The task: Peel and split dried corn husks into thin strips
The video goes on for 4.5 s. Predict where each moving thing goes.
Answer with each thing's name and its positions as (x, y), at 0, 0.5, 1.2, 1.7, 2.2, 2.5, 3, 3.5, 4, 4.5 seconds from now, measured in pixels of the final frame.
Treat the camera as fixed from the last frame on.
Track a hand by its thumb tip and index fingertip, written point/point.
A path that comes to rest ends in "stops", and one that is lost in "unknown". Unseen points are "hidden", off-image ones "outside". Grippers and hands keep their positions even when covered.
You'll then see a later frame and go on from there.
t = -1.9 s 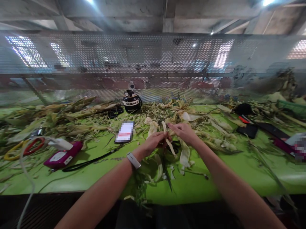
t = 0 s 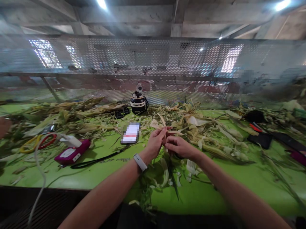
pale knotted corn husk strips: (165, 130) (166, 128) (167, 130) (168, 130) (165, 129) (167, 130) (168, 130) (168, 129) (172, 134) (177, 134)
left hand: (168, 128)/(170, 130) (166, 127)/(168, 129) (169, 129)/(169, 132) (168, 129)/(168, 133) (165, 129)/(166, 129) (169, 130)/(169, 135) (169, 130)/(169, 133) (168, 133)/(168, 131) (173, 140)/(171, 133) (174, 144)/(174, 134)
right hand: (163, 147)/(168, 149) (172, 128)/(174, 142) (174, 130)/(175, 141) (181, 125)/(179, 135) (169, 134)/(168, 132) (171, 135)/(168, 136) (171, 134)/(168, 135) (173, 133)/(169, 132) (180, 128)/(174, 124) (182, 128)/(175, 124)

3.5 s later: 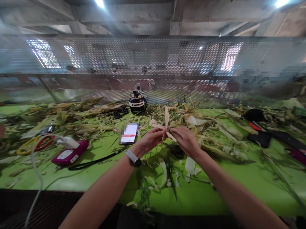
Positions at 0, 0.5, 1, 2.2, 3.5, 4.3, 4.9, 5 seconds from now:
pale knotted corn husk strips: (166, 129) (170, 134) (176, 134) (164, 127) (164, 128) (170, 129) (164, 131) (164, 131)
left hand: (166, 133)/(166, 131) (172, 140)/(169, 133) (173, 145)/(172, 134) (166, 128)/(165, 127) (167, 130)/(164, 130) (171, 133)/(169, 129) (165, 129)/(162, 129) (165, 129)/(162, 128)
right hand: (171, 133)/(167, 132) (179, 128)/(172, 124) (181, 128)/(173, 124) (170, 132)/(170, 135) (169, 134)/(170, 136) (172, 130)/(173, 133) (168, 137)/(169, 138) (167, 137)/(168, 136)

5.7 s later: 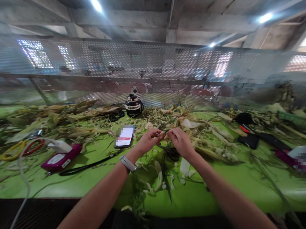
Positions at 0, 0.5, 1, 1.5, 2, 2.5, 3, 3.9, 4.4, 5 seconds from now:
pale knotted corn husk strips: (165, 134) (163, 134) (161, 133) (162, 134) (164, 136) (166, 136) (164, 136) (167, 140) (163, 135) (162, 130)
left hand: (166, 138)/(165, 137) (163, 136)/(161, 135) (161, 133)/(154, 131) (165, 139)/(158, 136) (167, 141)/(161, 136) (167, 140)/(163, 137) (167, 144)/(164, 137) (172, 146)/(170, 150) (169, 139)/(166, 141) (164, 133)/(164, 131)
right hand: (169, 132)/(168, 136) (171, 127)/(172, 129) (167, 137)/(164, 134) (164, 137)/(165, 134) (165, 138)/(166, 132) (167, 140)/(168, 129) (164, 138)/(167, 140) (166, 133)/(169, 136) (167, 132)/(173, 139) (167, 137)/(170, 143)

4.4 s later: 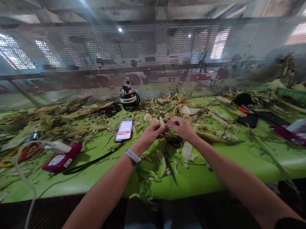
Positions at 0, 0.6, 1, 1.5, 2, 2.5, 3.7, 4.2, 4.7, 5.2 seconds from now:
pale knotted corn husk strips: (163, 124) (161, 119) (162, 120) (159, 119) (161, 120) (164, 120) (166, 131) (166, 132) (167, 125) (167, 122)
left hand: (169, 127)/(167, 130) (163, 122)/(163, 120) (165, 123)/(165, 122) (163, 121)/(162, 121) (165, 122)/(163, 118) (168, 124)/(164, 118) (171, 133)/(168, 137) (174, 138)/(169, 143) (170, 126)/(170, 131) (166, 122)/(168, 125)
right hand: (167, 120)/(173, 127) (167, 126)/(170, 132) (158, 130)/(159, 134) (159, 135)/(162, 138) (158, 135)/(162, 138) (166, 119)/(171, 128) (164, 126)/(163, 127) (164, 125)/(164, 127) (169, 117)/(168, 122) (177, 112)/(177, 115)

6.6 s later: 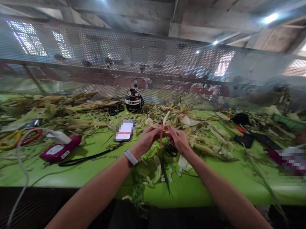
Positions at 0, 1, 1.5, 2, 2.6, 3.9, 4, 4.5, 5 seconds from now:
left hand: (164, 128)/(164, 128) (167, 130)/(167, 132) (166, 132)/(166, 128) (161, 126)/(161, 129) (168, 135)/(170, 133) (170, 138)/(171, 137) (169, 137)/(170, 134) (164, 129)/(165, 134) (162, 130)/(164, 130)
right hand: (169, 127)/(171, 140) (173, 126)/(175, 137) (178, 122)/(177, 131) (170, 127)/(168, 128) (167, 133)/(165, 130) (169, 130)/(167, 129) (169, 131)/(167, 128) (169, 131)/(167, 130) (166, 137)/(160, 135)

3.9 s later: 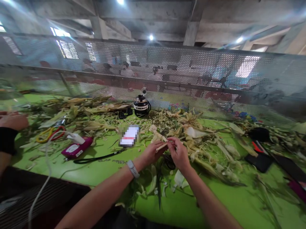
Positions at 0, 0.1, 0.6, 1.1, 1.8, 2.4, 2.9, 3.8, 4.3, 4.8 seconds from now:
pale knotted corn husk strips: (164, 142) (164, 140) (161, 136) (164, 138) (164, 137) (156, 138) (162, 143) (165, 141) (166, 140) (163, 139)
left hand: (168, 151)/(170, 149) (167, 150)/(169, 145) (162, 142)/(164, 146) (161, 141)/(163, 141) (163, 145)/(163, 136) (160, 138)/(161, 136) (164, 151)/(165, 145) (163, 144)/(163, 141) stops
right hand: (168, 143)/(167, 140) (167, 143)/(166, 140) (168, 143)/(166, 142) (164, 149)/(158, 147) (167, 143)/(167, 148) (161, 148)/(162, 151) (165, 145)/(165, 147) (167, 144)/(166, 146) (167, 142)/(167, 144) (166, 143)/(166, 143)

